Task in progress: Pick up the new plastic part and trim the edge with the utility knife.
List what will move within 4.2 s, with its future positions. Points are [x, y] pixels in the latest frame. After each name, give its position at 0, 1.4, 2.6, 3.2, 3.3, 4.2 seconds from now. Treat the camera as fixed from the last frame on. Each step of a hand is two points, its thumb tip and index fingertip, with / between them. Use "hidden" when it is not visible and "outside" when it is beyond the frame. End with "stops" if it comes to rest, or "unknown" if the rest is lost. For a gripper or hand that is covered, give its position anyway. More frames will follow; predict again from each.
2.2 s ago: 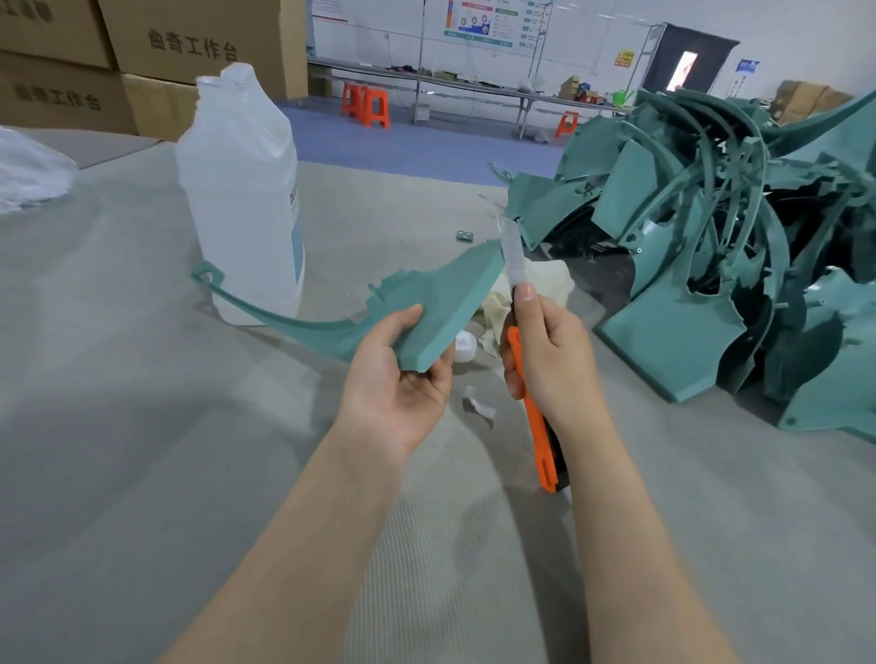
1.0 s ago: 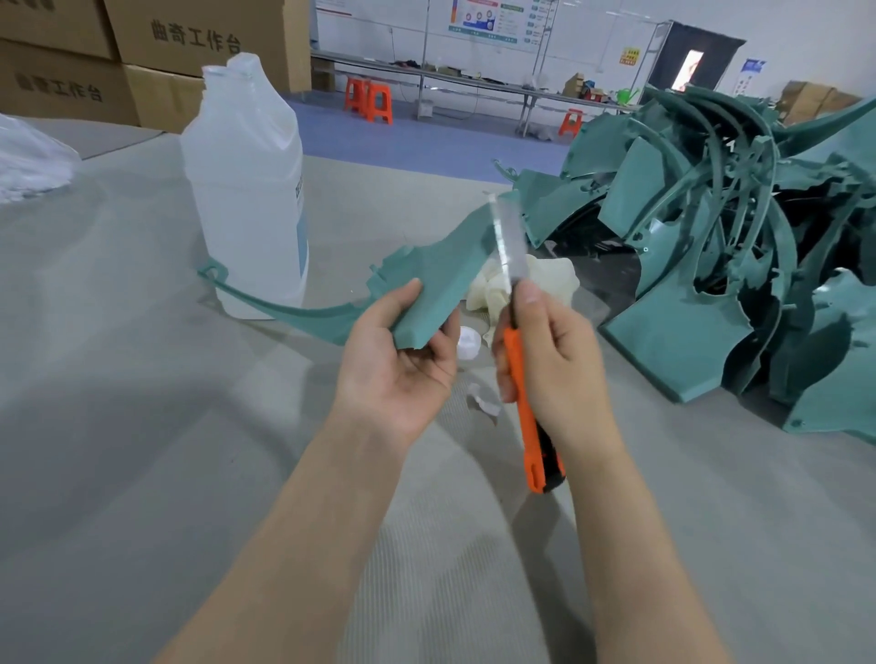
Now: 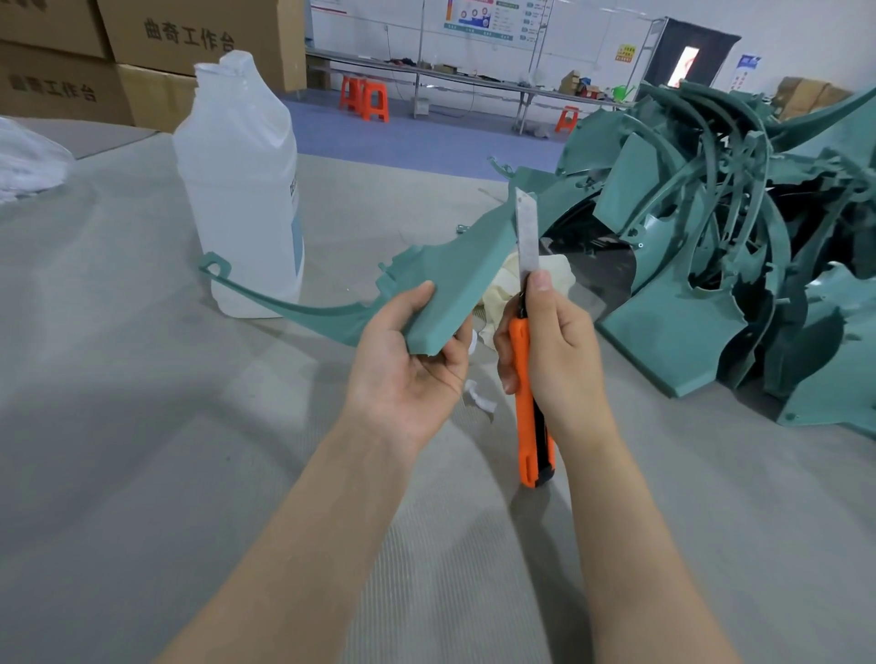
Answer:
green plastic panel with curved arm: [435, 281] [435, 282] [417, 287] [422, 277] [420, 277] [429, 276]
orange and black utility knife: [530, 349] [534, 358] [508, 379] [511, 366] [507, 369] [531, 354]
left hand: [445, 282]/[455, 276] [445, 287]/[455, 281] [427, 287]/[435, 282] [432, 281]/[441, 274] [430, 280]/[443, 275] [439, 282]/[445, 276]
right hand: [539, 272]/[509, 336] [530, 277]/[516, 347] [485, 298]/[496, 365] [500, 287]/[496, 356] [489, 290]/[488, 360] [532, 278]/[517, 346]

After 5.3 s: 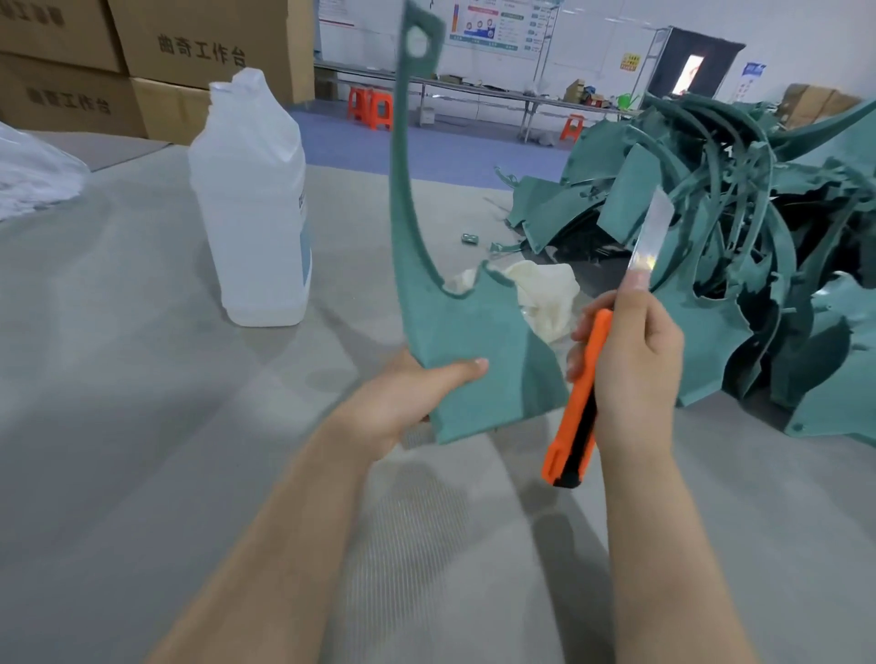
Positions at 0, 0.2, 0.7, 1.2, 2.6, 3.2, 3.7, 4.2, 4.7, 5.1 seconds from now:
green plastic panel with curved arm: [465, 335] [459, 349] [494, 300] [448, 285] [421, 284] [432, 275] [430, 277] [420, 275] [418, 269] [406, 277]
orange and black utility knife: [602, 349] [599, 368] [557, 372] [547, 375] [518, 390] [507, 371] [504, 379] [463, 398] [466, 392] [539, 361]
left hand: [486, 364]/[488, 345] [463, 379]/[473, 355] [460, 286]/[504, 302] [438, 304]/[444, 291] [422, 299]/[432, 289] [433, 283]/[457, 280] [433, 286]/[455, 281] [421, 291]/[442, 282] [416, 293]/[436, 281] [417, 298]/[419, 288]
right hand: [633, 269]/[589, 320] [559, 302]/[564, 322] [544, 306]/[566, 338] [540, 291]/[534, 361] [486, 306]/[489, 391] [502, 299]/[492, 368] [491, 308]/[489, 381] [439, 335]/[461, 397] [445, 329]/[465, 393] [537, 280]/[512, 354]

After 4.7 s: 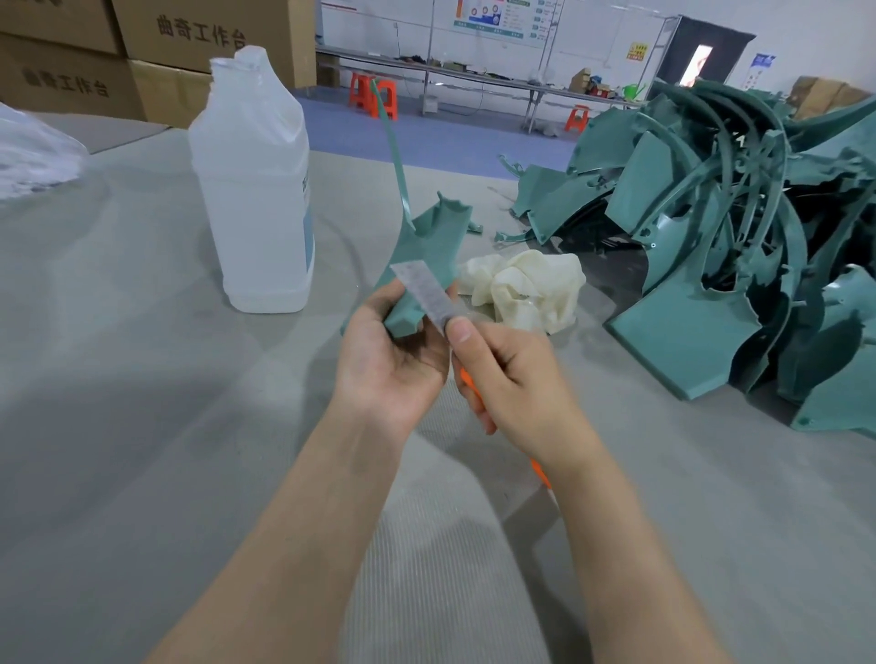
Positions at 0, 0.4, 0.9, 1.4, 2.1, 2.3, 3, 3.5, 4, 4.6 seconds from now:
green plastic panel with curved arm: [426, 255] [412, 263] [476, 271] [484, 329] [477, 311] [476, 310] [477, 309] [473, 314] [478, 314] [470, 308]
orange and black utility knife: [474, 381] [547, 350] [538, 365] [542, 397] [538, 399] [532, 403] [542, 394] [535, 406] [502, 411] [530, 403]
left hand: [423, 280]/[443, 268] [423, 285]/[425, 275] [437, 311]/[442, 330] [455, 336]/[479, 320] [443, 324]/[466, 318] [444, 323]/[466, 315] [441, 324]/[466, 317] [436, 325]/[458, 315] [438, 330]/[462, 325] [439, 321]/[466, 311]
right hand: [454, 316]/[472, 382] [548, 267]/[520, 343] [529, 282]/[511, 312] [529, 306]/[510, 343] [520, 308]/[512, 355] [507, 306]/[506, 357] [522, 297]/[511, 350] [507, 312]/[508, 361] [460, 315]/[462, 373] [499, 308]/[501, 362]

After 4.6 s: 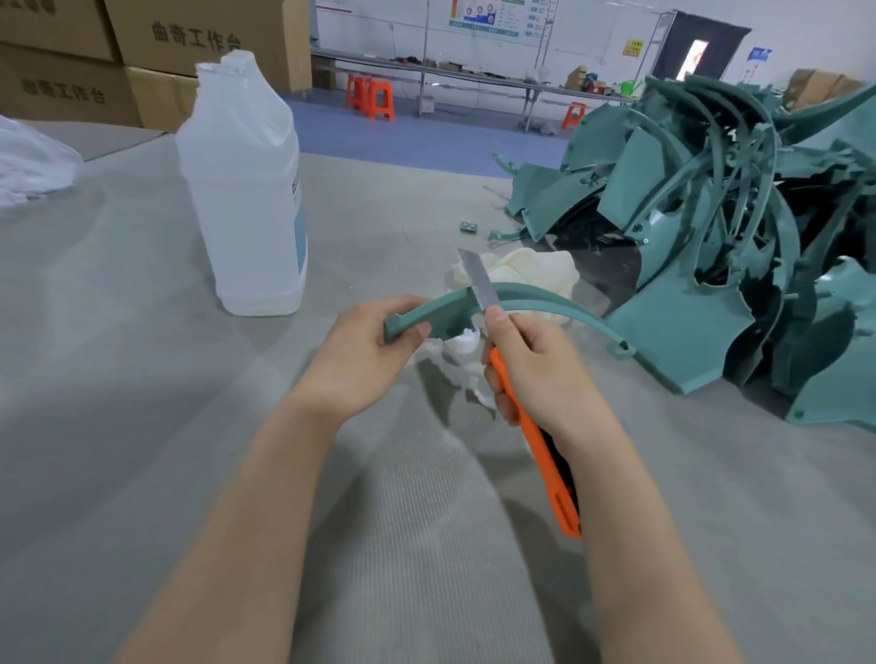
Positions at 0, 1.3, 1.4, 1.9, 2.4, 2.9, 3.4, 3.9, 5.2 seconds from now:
green plastic panel with curved arm: [460, 307] [459, 303] [457, 303] [450, 296] [444, 280] [398, 279] [400, 285] [400, 287] [414, 265]
orange and black utility knife: [520, 400] [476, 413] [473, 414] [471, 413] [456, 409] [455, 387] [448, 399] [447, 397] [444, 406]
left hand: [430, 321]/[455, 310] [420, 323]/[440, 321] [416, 326]/[438, 324] [410, 323]/[446, 300] [409, 311]/[438, 299] [378, 308]/[397, 278] [387, 314]/[409, 272] [386, 312]/[410, 276] [400, 313]/[417, 314]
right hand: [488, 306]/[491, 360] [433, 328]/[445, 383] [428, 331]/[442, 385] [427, 332]/[451, 388] [415, 323]/[423, 384] [424, 309]/[420, 357] [421, 311]/[427, 371] [423, 312]/[426, 372] [412, 317]/[424, 379]

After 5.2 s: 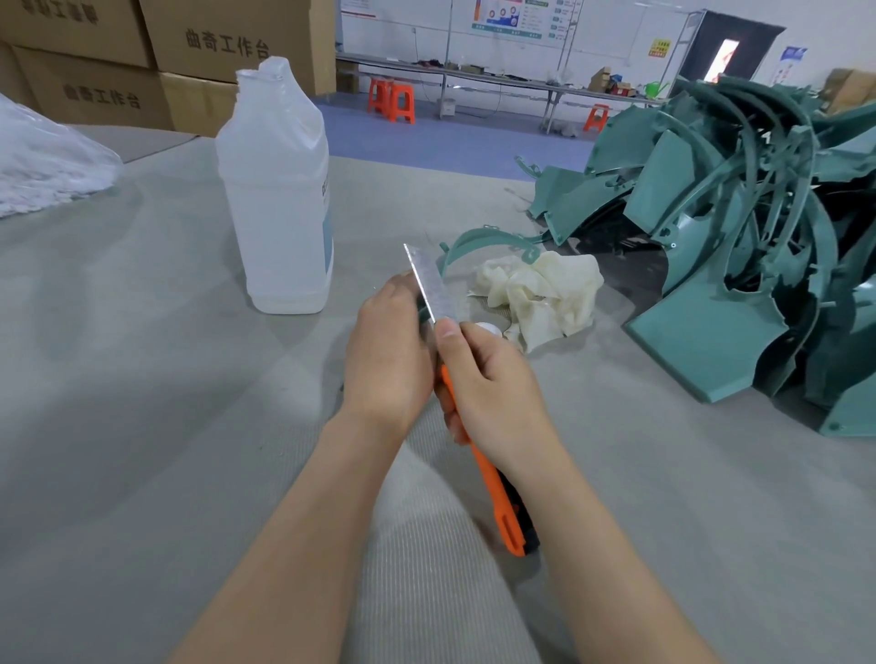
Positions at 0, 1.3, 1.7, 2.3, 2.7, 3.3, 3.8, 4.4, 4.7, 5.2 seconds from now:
green plastic panel with curved arm: [441, 267] [440, 294] [456, 291] [456, 268] [467, 276] [424, 257] [425, 252] [422, 254] [422, 249] [445, 263]
orange and black utility knife: [468, 407] [501, 351] [508, 346] [541, 362] [571, 364] [546, 384] [541, 389] [497, 405] [478, 412] [528, 380]
left hand: [425, 314]/[443, 315] [419, 324]/[444, 289] [420, 323]/[443, 278] [486, 339]/[484, 247] [441, 284]/[441, 279] [406, 265]/[404, 256] [406, 263]/[404, 253] [405, 261]/[411, 253] [408, 260]/[413, 259] [415, 268]/[431, 260]
right hand: [438, 318]/[449, 380] [443, 312]/[458, 307] [459, 318]/[464, 324] [508, 314]/[514, 318] [541, 293]/[542, 303] [542, 291]/[518, 346] [531, 293]/[510, 356] [469, 309]/[469, 377] [443, 320]/[452, 390] [519, 287]/[497, 352]

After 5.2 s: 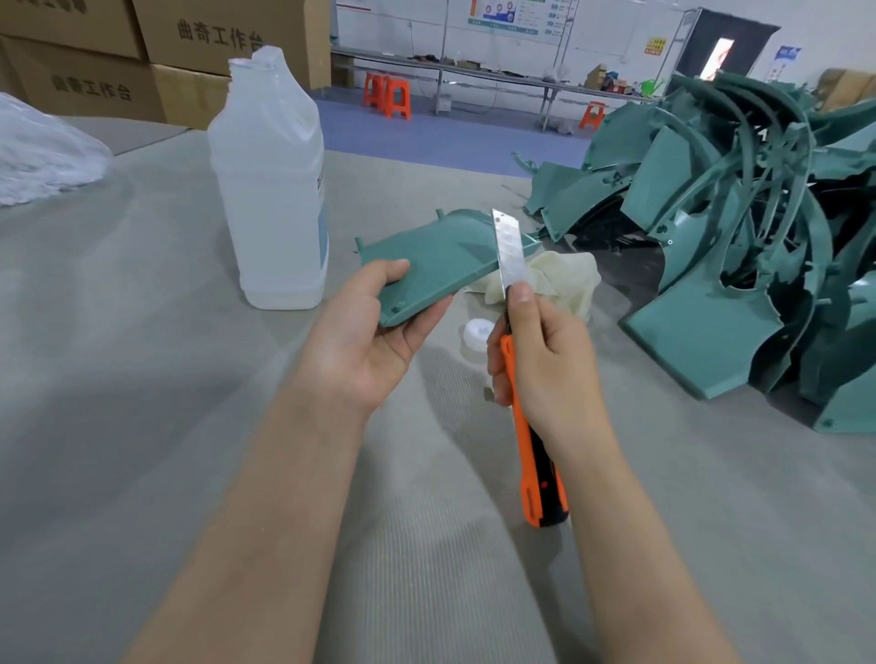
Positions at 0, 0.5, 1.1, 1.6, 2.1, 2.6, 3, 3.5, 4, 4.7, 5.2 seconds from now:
green plastic panel with curved arm: [442, 257] [443, 260] [436, 257] [452, 253] [452, 251] [461, 250] [462, 258] [461, 254] [459, 253] [461, 251] [449, 259]
orange and black utility knife: [526, 376] [489, 390] [494, 388] [478, 393] [467, 390] [482, 377] [455, 390] [476, 383] [453, 395] [496, 382] [522, 364]
left hand: [411, 263]/[427, 255] [415, 265]/[429, 261] [410, 261]/[427, 258] [412, 264]/[432, 256] [421, 264]/[444, 257] [424, 279]/[428, 275] [422, 277]/[436, 278] [421, 281]/[436, 270] [425, 277]/[443, 273] [421, 270]/[439, 266] [407, 271]/[415, 262]
right hand: [517, 283]/[495, 348] [461, 297]/[456, 367] [472, 295]/[466, 366] [453, 304]/[452, 371] [441, 308]/[450, 373] [465, 297]/[467, 357] [429, 318]/[443, 378] [453, 303]/[460, 365] [420, 327]/[439, 387] [465, 300]/[468, 368] [509, 279]/[492, 348]

